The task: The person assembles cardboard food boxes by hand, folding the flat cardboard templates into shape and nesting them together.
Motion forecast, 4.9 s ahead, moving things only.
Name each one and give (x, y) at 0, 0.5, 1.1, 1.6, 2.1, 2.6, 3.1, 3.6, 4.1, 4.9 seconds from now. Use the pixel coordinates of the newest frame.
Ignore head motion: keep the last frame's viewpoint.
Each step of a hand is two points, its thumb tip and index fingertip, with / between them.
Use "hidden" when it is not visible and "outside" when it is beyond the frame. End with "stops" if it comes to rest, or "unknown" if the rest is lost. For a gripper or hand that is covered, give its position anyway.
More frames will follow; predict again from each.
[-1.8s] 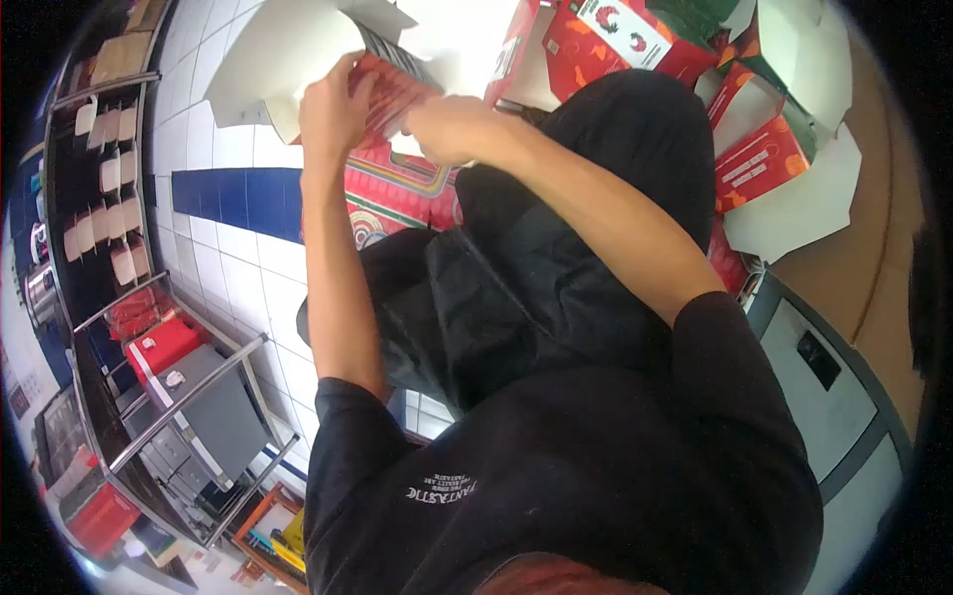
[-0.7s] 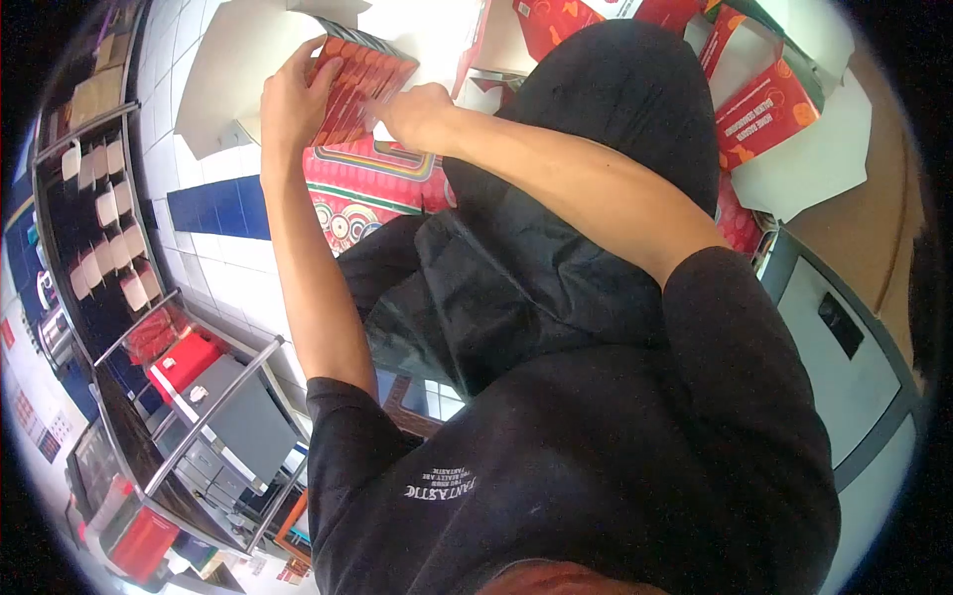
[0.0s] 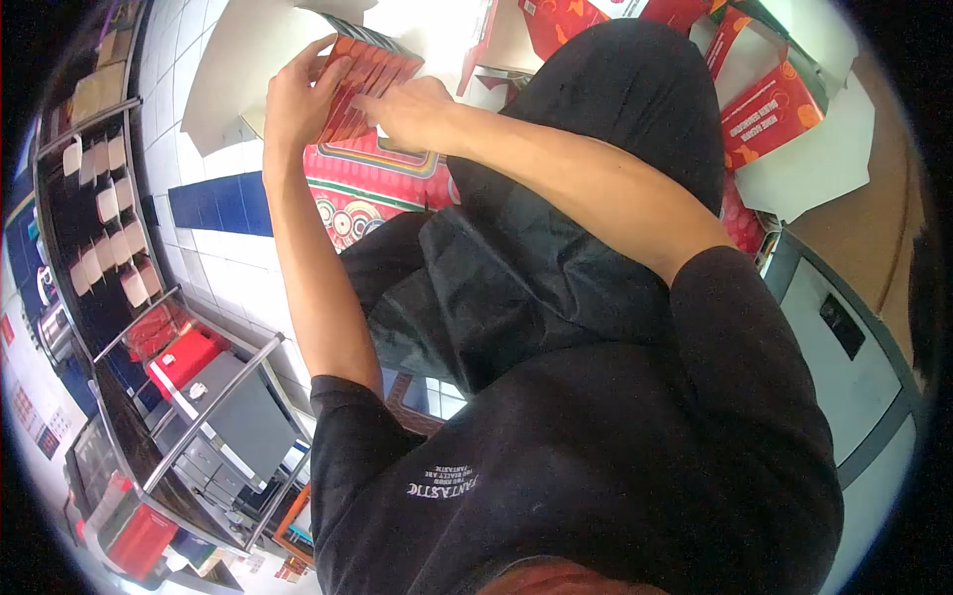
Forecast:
stack of nested red and green food boxes: (340, 71) (338, 68) (323, 77) (324, 72) (292, 97) (302, 103) (303, 146) (308, 148) (306, 136) (307, 92)
red and green cardboard food box: (584, 13) (584, 13) (584, 13) (584, 13) outside outside (222, 154) (244, 121) (265, 103) (270, 83)
left hand: (345, 57)/(335, 39) (323, 56)/(329, 48) (307, 66)/(318, 59) (297, 98)/(301, 91) (262, 133)/(246, 127) (295, 141)/(275, 119) (286, 154)/(272, 141) (295, 159)/(277, 142) (294, 158)/(284, 143) (264, 150)/(248, 141)
right hand: (386, 128)/(357, 104) (383, 123)/(349, 100) (358, 109)/(325, 86) (345, 49)/(325, 15) (680, 16)/outside unknown

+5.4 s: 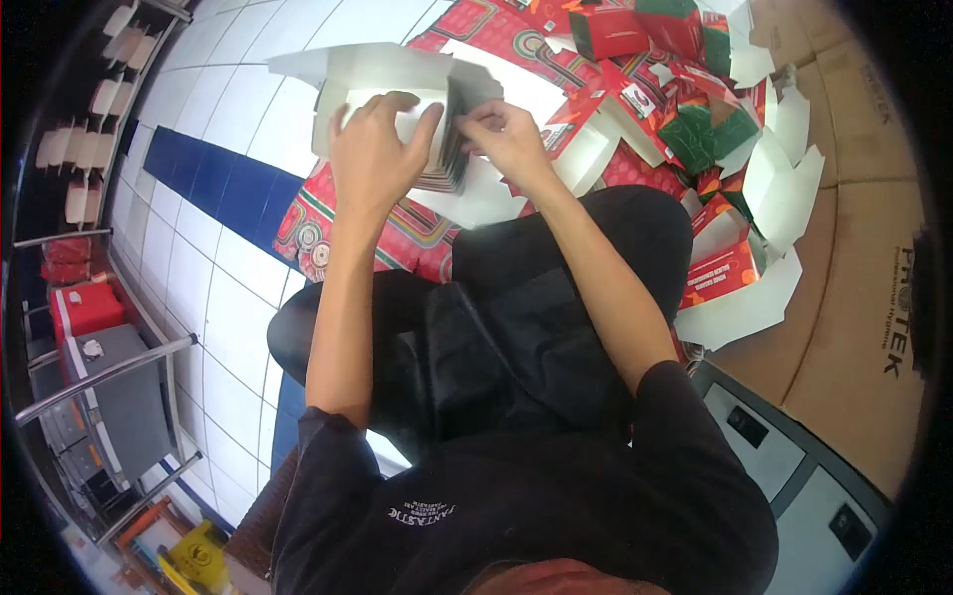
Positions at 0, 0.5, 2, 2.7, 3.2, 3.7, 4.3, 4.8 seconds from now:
left hand: (439, 108)/(414, 102) (444, 108)/(417, 114) (421, 161)/(425, 146) (439, 115)/(427, 105) stops
right hand: (462, 123)/(465, 127) (447, 126)/(460, 140) (453, 108)/(460, 116) (454, 211)/(435, 191) (452, 211)/(434, 189) (458, 209)/(433, 184) (456, 203)/(435, 179) (463, 199)/(434, 173)

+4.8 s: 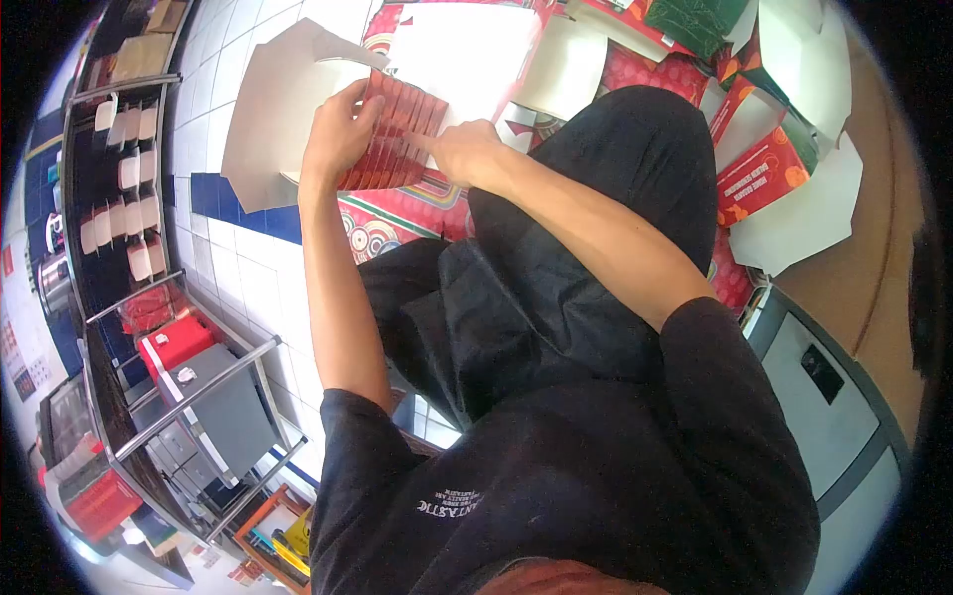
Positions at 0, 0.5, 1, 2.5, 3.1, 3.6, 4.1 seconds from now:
stack of nested red and green food boxes: (369, 128) (370, 127) (367, 128) (331, 133) (298, 190) (306, 204) (305, 204)
red and green cardboard food box: (558, 64) (558, 64) (558, 64) (547, 53) (332, 31) (238, 202) (260, 174)
left hand: (379, 98)/(376, 86) (379, 94)/(377, 88) (362, 81)/(369, 87) (261, 172)/(265, 156) (282, 206)/(273, 190) (293, 208)/(290, 195) (294, 209)/(291, 198)
right hand: (447, 157)/(415, 140) (444, 159)/(406, 136) (432, 147)/(393, 125) (538, 93)/(548, 88) (347, 68)/(360, 29) (256, 216)/(254, 194) (286, 203)/(274, 176)

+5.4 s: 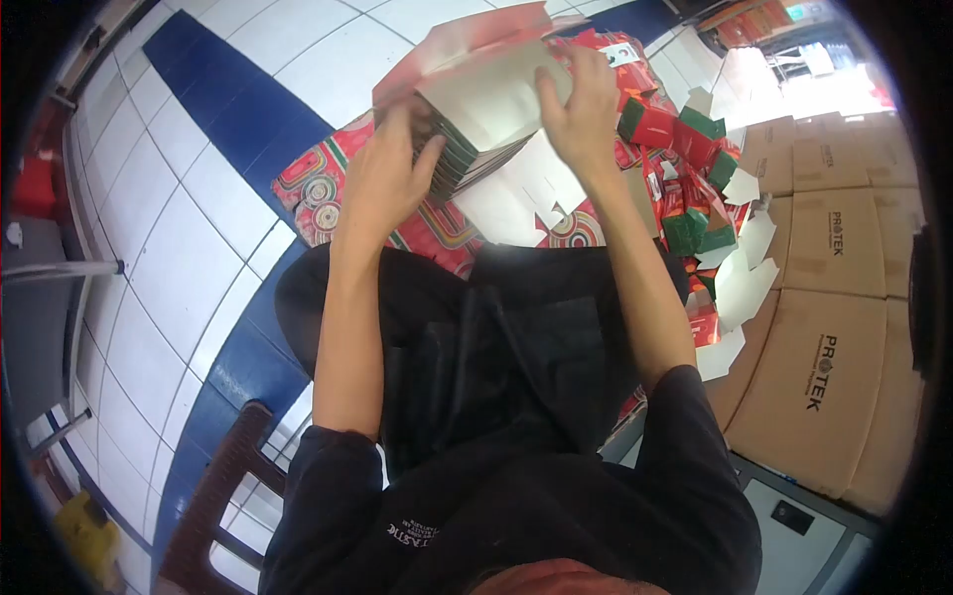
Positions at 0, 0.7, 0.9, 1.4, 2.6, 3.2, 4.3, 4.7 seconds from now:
stack of nested red and green food boxes: (479, 126) (627, 160) (634, 165) (630, 184) (611, 172) (613, 172) (570, 122) (650, 96)
left hand: (444, 145)/(424, 114) (568, 125)/(542, 104) (569, 128)/(546, 111) (562, 134)/(544, 121) (549, 141)/(518, 134) (553, 122)/(529, 116) (440, 122)/(447, 134) (589, 39)/(585, 44)
right hand: (533, 74)/(543, 57) (536, 154)/(535, 161) (540, 157)/(533, 166) (540, 151)/(535, 164) (535, 152)/(529, 162) (537, 149)/(513, 169) (546, 167)/(565, 137) (641, 110)/(660, 95)

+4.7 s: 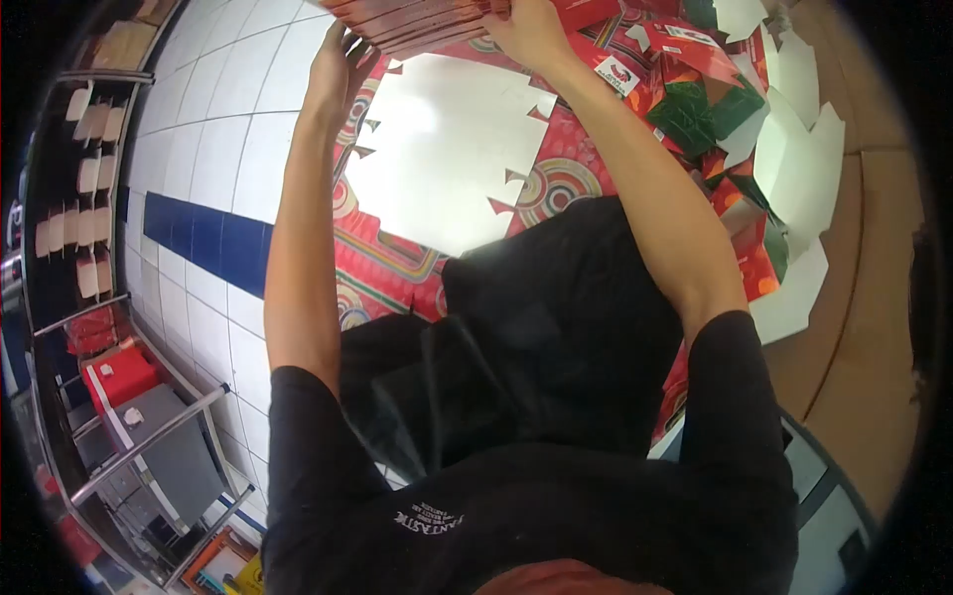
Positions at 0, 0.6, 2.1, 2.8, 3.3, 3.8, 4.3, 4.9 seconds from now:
stack of nested red and green food boxes: (417, 21) (466, 6) outside stops
red and green cardboard food box: (614, 74) (614, 74) (452, 128) (410, 210) (363, 230) (310, 210) (290, 233) (346, 225)
red and green cardboard food box: hidden hidden (674, 126) (674, 126) (691, 77) (653, 2) (231, 244) (269, 234)
left hand: (340, 21)/(360, 16) (371, 4)/(395, 5) (681, 372)/(677, 346) (372, 243)/(364, 198) (275, 264)/(297, 221) (265, 255)/(289, 211) (274, 266)/(296, 222) (289, 243)/(312, 199)
right hand: (487, 14)/outside (476, 59)/(513, 19) (471, 52)/(469, 43) (406, 105)/(409, 88) (618, 71)/(627, 71) unknown

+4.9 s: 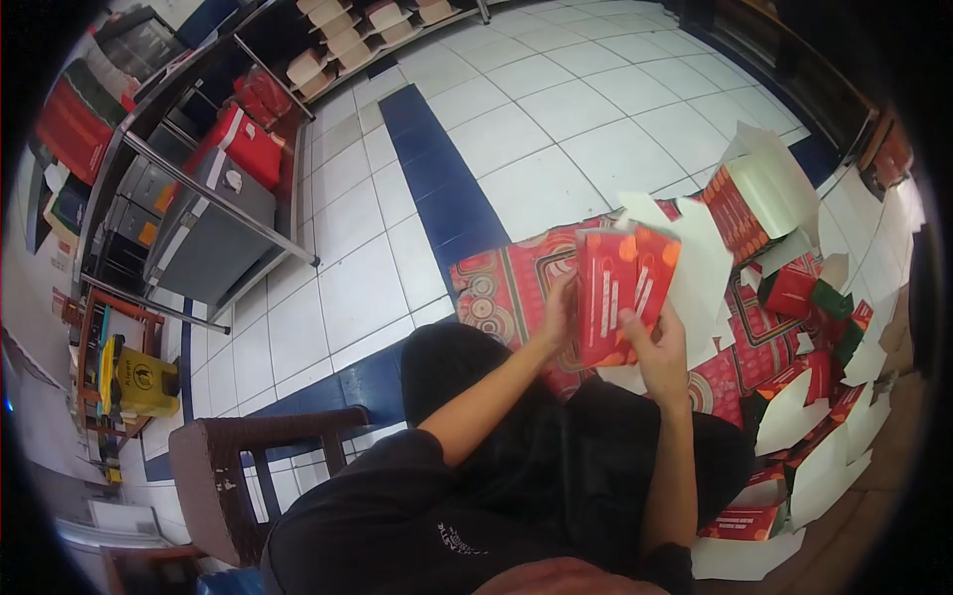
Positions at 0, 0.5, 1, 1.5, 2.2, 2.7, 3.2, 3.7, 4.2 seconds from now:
red and green cardboard food box: (600, 297) (603, 294) (607, 280) (598, 275) (601, 285) (620, 308) (602, 293) (570, 286) (558, 280)
red and green cardboard food box: (655, 280) (654, 283) (673, 281) (685, 284) (672, 283) (682, 303) (649, 282) stops
left hand: (571, 268)/(599, 261) (607, 310)/(583, 241) (615, 333)/(585, 240) (610, 328)/(577, 240) (616, 339)/(581, 242) (617, 360)/(606, 257) (608, 352)/(582, 259) (600, 350)/(613, 316) (597, 336)/(600, 315)
right hand: (640, 306)/(632, 284) (622, 323)/(627, 301) (669, 306)/(658, 283) (663, 308)/(651, 299) (643, 316)/(637, 307) (656, 310)/(634, 306) (674, 302)/(671, 296) (652, 303)/(643, 299) (658, 302)/(649, 292)

